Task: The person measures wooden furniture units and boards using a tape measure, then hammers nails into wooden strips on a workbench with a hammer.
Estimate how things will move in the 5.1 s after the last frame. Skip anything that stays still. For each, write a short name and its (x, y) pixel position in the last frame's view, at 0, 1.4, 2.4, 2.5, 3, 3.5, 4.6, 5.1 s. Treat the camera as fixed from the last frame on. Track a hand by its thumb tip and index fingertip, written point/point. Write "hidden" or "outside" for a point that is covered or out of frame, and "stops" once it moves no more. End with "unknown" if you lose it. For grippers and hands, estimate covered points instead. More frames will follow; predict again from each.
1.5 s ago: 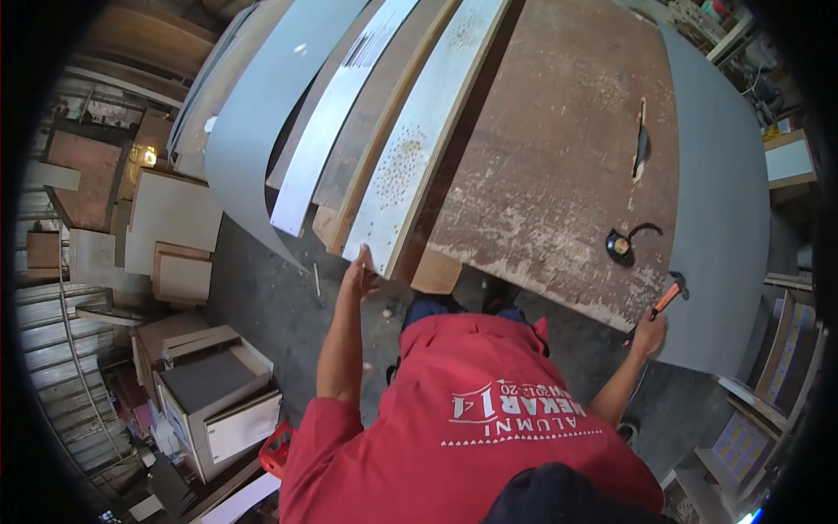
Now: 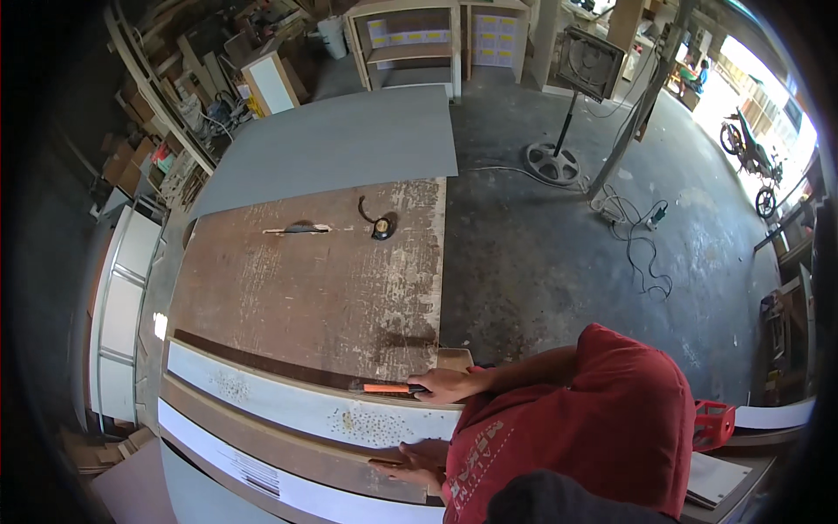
orange-handled claw hammer: (389, 388) (355, 406) (341, 403) (345, 405) (282, 407) (189, 382) (307, 461) (330, 480)
left hand: (400, 446)/(370, 463) (376, 440)/(342, 456) (377, 439)/(343, 456) (375, 437)/(340, 454) (340, 434)/(304, 435) (328, 421)/(304, 420) (407, 513)/outside outside
right hand: (417, 397)/(411, 386) (389, 398)/(382, 386) (371, 392)/(373, 381) (374, 393)/(377, 384) (310, 402)/(324, 398) (210, 384)/(220, 379) (342, 457)/(330, 449) (367, 474)/(346, 470)

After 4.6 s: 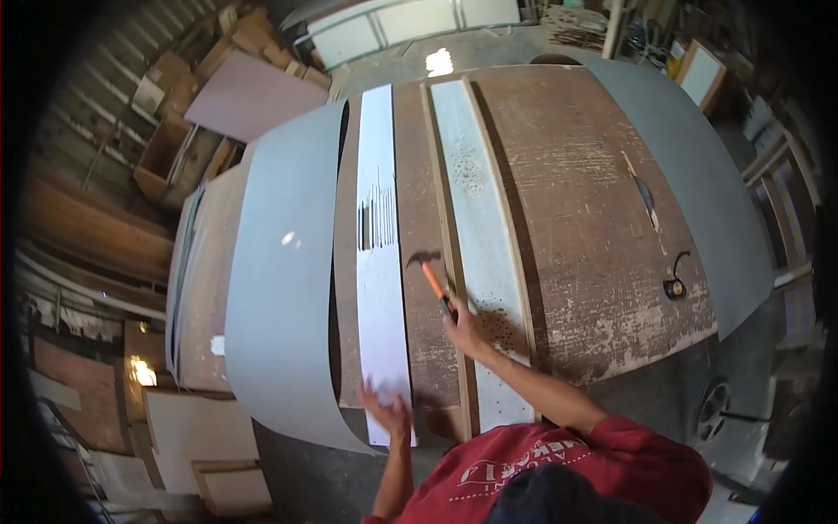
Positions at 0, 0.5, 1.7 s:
orange-handled claw hammer: (435, 284) (438, 328) (459, 339)
long white laminate strip with black streaks: (380, 262) (367, 256) (521, 245)
left hand: (396, 392)/(372, 379) (373, 429)/(370, 420) (564, 436)/(561, 405)
right hand: (446, 315)/(449, 300) (445, 353)/(443, 330) (564, 388)/(577, 358)

